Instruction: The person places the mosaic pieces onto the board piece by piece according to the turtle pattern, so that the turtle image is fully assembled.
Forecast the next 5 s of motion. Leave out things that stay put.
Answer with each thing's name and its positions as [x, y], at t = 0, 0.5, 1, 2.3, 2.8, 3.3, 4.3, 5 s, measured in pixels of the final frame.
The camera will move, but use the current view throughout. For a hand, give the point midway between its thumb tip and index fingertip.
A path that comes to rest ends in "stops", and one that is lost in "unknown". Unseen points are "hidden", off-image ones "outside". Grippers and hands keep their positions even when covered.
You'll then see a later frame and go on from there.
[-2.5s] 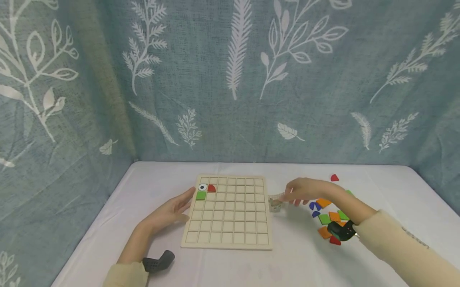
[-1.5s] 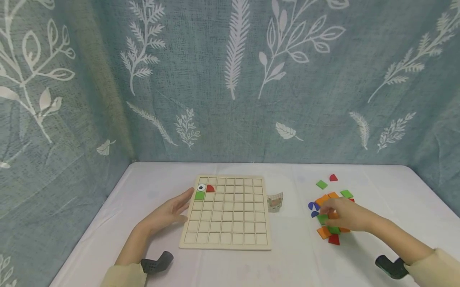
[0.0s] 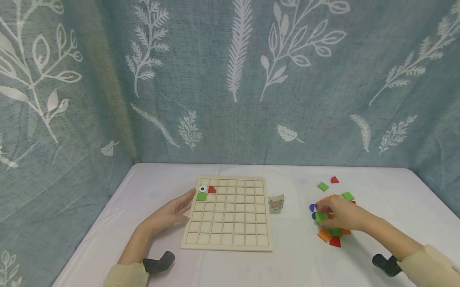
green square mosaic tile: [321, 218] [322, 218] [319, 216] [252, 203] [228, 197] [214, 193] [211, 196] [210, 196]
right hand: [307, 218] [310, 218] [308, 214] [244, 202] [220, 197] [204, 194] stops

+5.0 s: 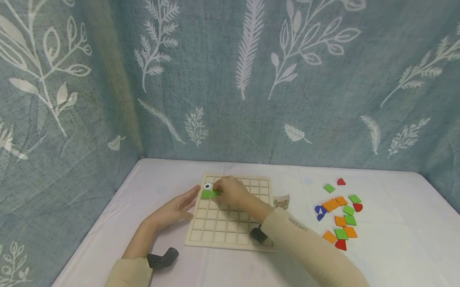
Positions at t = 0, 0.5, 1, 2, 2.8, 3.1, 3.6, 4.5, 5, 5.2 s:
right hand: [206, 193] [206, 194] [213, 209] [248, 211] [292, 221] [309, 223] [324, 232] stops

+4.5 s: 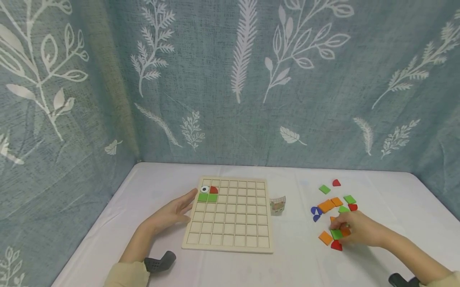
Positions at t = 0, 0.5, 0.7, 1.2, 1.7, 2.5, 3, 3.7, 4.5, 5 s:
green square mosaic tile: [336, 234] [337, 234] [336, 234] [333, 230] [336, 230] [311, 220] [279, 212] [236, 210] [211, 204] [210, 206]
right hand: [321, 235] [321, 235] [320, 235] [318, 231] [323, 229] [297, 219] [268, 212] [227, 209] [201, 205] [200, 205]

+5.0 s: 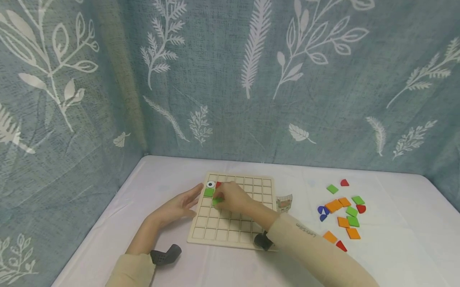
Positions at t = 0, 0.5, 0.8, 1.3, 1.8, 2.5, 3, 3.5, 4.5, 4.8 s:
right hand: [206, 201] [205, 201] [205, 202] [205, 201] [214, 211] [238, 219] [273, 219] [305, 224] [324, 240] [324, 242]

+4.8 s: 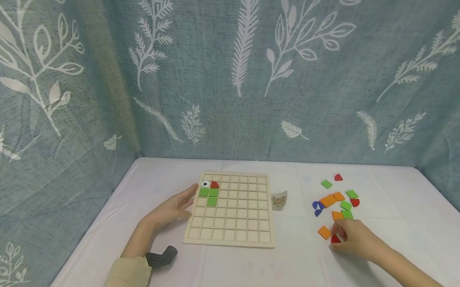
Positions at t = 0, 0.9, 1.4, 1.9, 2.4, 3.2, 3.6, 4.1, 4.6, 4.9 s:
red quarter-circle mosaic tile: [336, 240] [339, 239] [340, 237] [342, 237] [343, 235] [306, 225] [278, 220] [251, 217] [224, 213] [213, 210]
right hand: [318, 238] [322, 237] [324, 236] [326, 236] [329, 234] [294, 225] [267, 220] [241, 217] [215, 213] [205, 210]

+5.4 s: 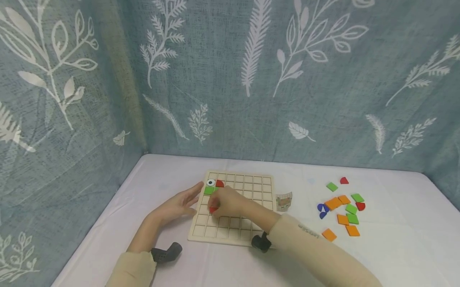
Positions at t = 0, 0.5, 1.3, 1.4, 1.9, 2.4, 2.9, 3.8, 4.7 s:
right hand: [204, 210] [203, 208] [204, 208] [204, 208] [205, 208] [205, 207] [211, 196] [206, 208] [225, 211]

